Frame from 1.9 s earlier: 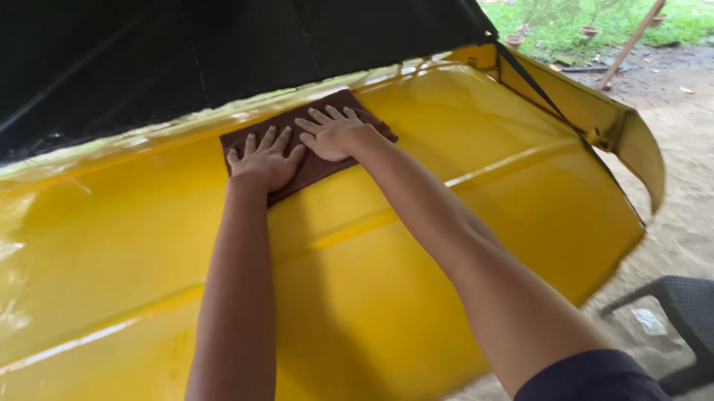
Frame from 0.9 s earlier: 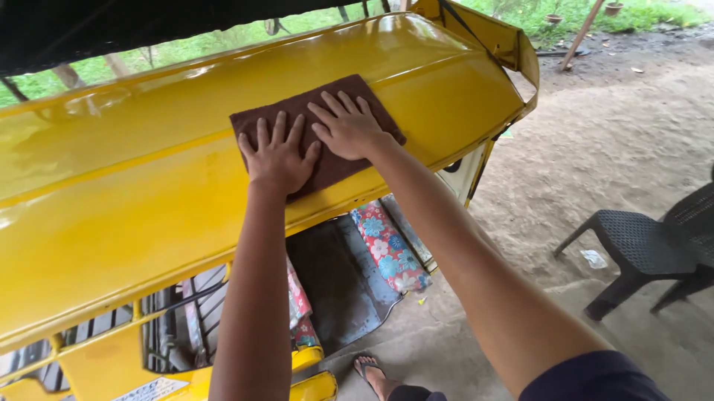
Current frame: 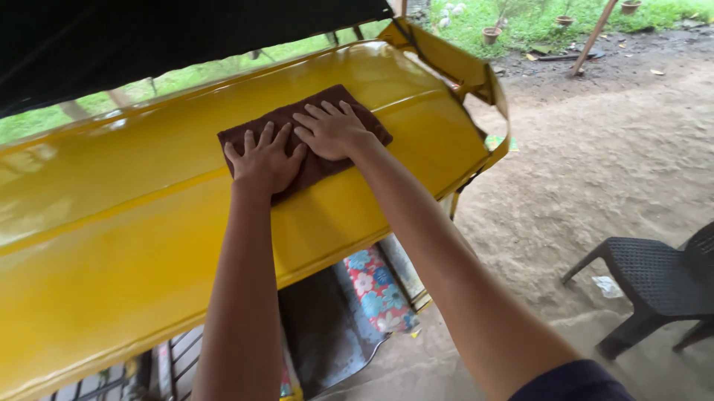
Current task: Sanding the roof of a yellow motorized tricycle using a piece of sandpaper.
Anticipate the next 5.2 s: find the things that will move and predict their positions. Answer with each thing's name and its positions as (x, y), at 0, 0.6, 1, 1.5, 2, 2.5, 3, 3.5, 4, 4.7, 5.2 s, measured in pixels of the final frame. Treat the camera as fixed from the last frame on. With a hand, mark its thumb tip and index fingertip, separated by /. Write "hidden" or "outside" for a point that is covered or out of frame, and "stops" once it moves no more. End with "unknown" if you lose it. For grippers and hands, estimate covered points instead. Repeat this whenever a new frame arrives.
brown rectangular cloth: (303, 140) (330, 127) (344, 155) (350, 175) (341, 145) (326, 128) (319, 134) (312, 175) (269, 235) (96, 354) outside
left hand: (305, 148)/(287, 122) (330, 136)/(312, 110) (346, 170)/(327, 137) (353, 193)/(336, 157) (341, 155)/(324, 126) (322, 129)/(304, 110) (315, 139)/(297, 117) (308, 186)/(288, 155) (263, 255)/(235, 220) (89, 388)/(40, 360) outside
right hand: (297, 132)/(297, 112) (327, 118)/(325, 99) (344, 152)/(344, 123) (352, 171)/(352, 139) (338, 138)/(338, 112) (315, 116)/(319, 101) (311, 127)/(313, 105) (308, 172)/(308, 139) (264, 234)/(261, 194) (83, 368)/(68, 319) outside

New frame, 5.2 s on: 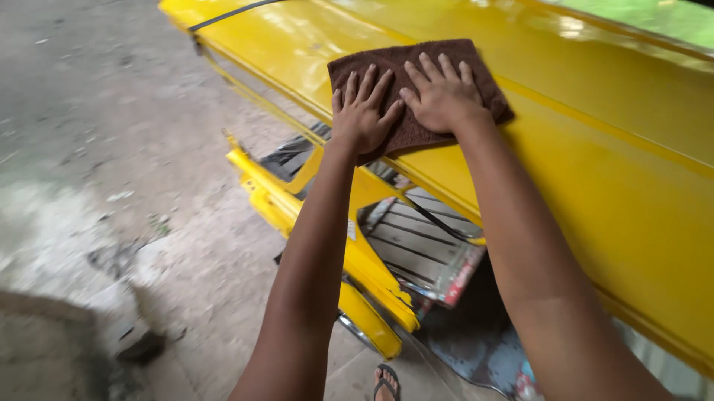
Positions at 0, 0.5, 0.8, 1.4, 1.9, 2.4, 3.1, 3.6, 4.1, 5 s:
brown rectangular cloth: (415, 99) (340, 76) (320, 67) (296, 30) (244, 1) outside outside outside outside outside
left hand: (400, 105)/(388, 70) (328, 86)/(310, 55) (308, 76)/(289, 53) (275, 39)/(265, 18) outside outside outside outside outside outside
right hand: (403, 90)/(409, 58) (322, 67)/(320, 39) (303, 62)/(297, 40) (278, 31)/(279, 11) outside outside outside outside outside outside

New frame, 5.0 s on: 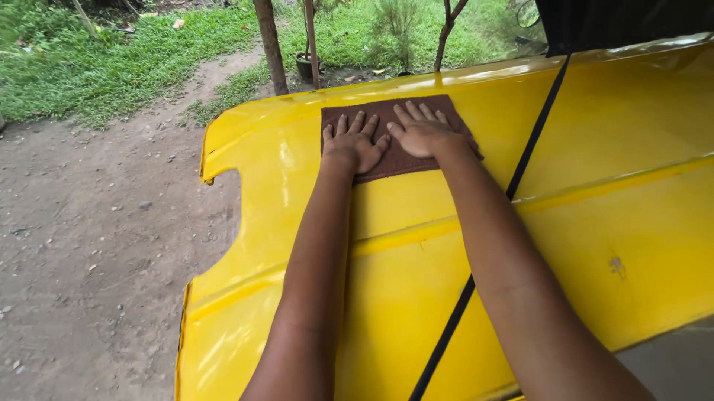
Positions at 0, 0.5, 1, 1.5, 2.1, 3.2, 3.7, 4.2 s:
brown rectangular cloth: (396, 138) (396, 156) (391, 189) (388, 185) (358, 118) (339, 135) (329, 158) (331, 174)
left hand: (387, 137)/(374, 112) (389, 163)/(376, 131) (386, 200)/(369, 160) (379, 191)/(364, 156) (351, 123)/(338, 99) (330, 140)/(319, 114) (321, 166)/(308, 135) (324, 185)/(311, 145)
right hand: (390, 123)/(398, 101) (393, 147)/(403, 120) (395, 179)/(403, 148) (389, 170)/(394, 143) (354, 109)/(358, 90) (333, 125)/(340, 103) (330, 148)/(334, 126) (333, 164)/(338, 137)

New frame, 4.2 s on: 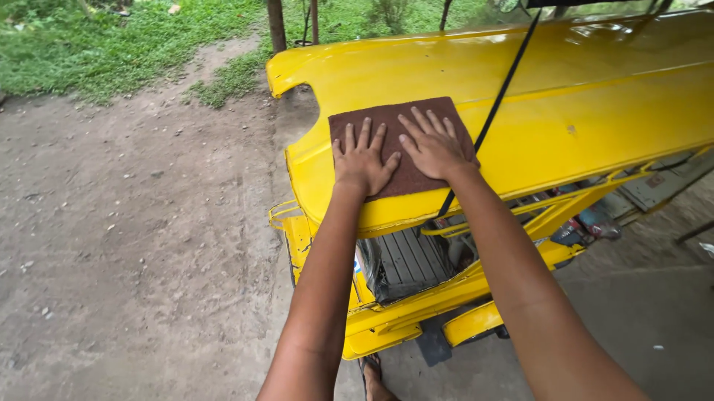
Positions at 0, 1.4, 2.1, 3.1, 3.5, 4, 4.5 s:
brown rectangular cloth: (400, 148) (403, 99) (395, 88) (410, 109) (412, 119) (408, 115) (392, 94)
left hand: (399, 157)/(383, 122) (402, 103)/(386, 81) (396, 91)/(376, 76) (410, 115)/(389, 95) (410, 125)/(389, 102) (404, 118)/(385, 96) (388, 97)/(369, 79)
right hand: (402, 139)/(403, 115) (399, 90)/(398, 75) (391, 79)/(386, 65) (404, 102)/(402, 84) (406, 110)/(407, 88) (403, 105)/(404, 86) (386, 86)/(385, 70)

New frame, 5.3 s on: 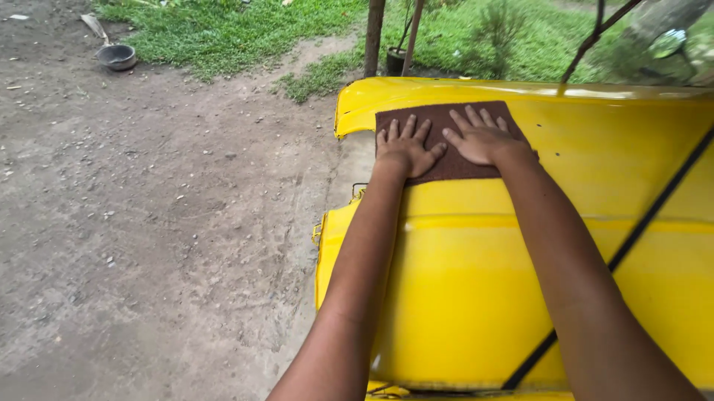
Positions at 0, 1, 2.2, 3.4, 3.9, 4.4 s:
brown rectangular cloth: (450, 141) (433, 193) (484, 276) (453, 399) (474, 355) (494, 315)
left hand: (445, 146)/(427, 117) (420, 209)/(413, 155) (476, 300)/(455, 226) outside/(430, 325) (472, 384)/(458, 287) (489, 332)/(474, 254)
right hand: (445, 132)/(453, 110) (439, 184)/(456, 150) (489, 264)/(509, 213) (468, 386)/(498, 319) (492, 339)/(520, 282) (512, 298)/(532, 252)

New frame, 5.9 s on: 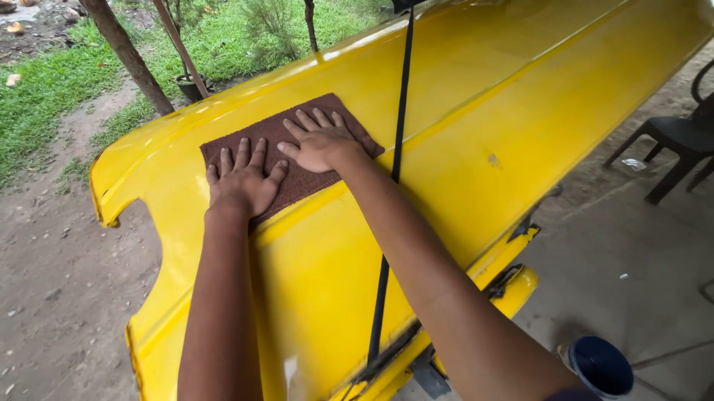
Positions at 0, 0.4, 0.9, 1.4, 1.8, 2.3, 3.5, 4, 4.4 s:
brown rectangular cloth: (290, 158) (295, 182) (303, 226) (306, 263) (308, 264) (310, 249) (295, 163) (288, 179) (287, 204)
left hand: (284, 165)/(260, 137) (290, 190)/(267, 160) (298, 240)/(270, 201) (302, 280)/(273, 235) (305, 279)/(275, 234) (307, 264)/(278, 221) (287, 177)/(267, 150) (281, 187)/(261, 162) (279, 215)/(257, 182)
right hand: (280, 146)/(286, 117) (289, 171)/(296, 139) (302, 215)/(307, 178) (307, 249)/(310, 206) (308, 250)/(311, 207) (310, 235)/(313, 195) (282, 159)/(286, 133) (283, 168)/(287, 145) (284, 196)/(287, 163)

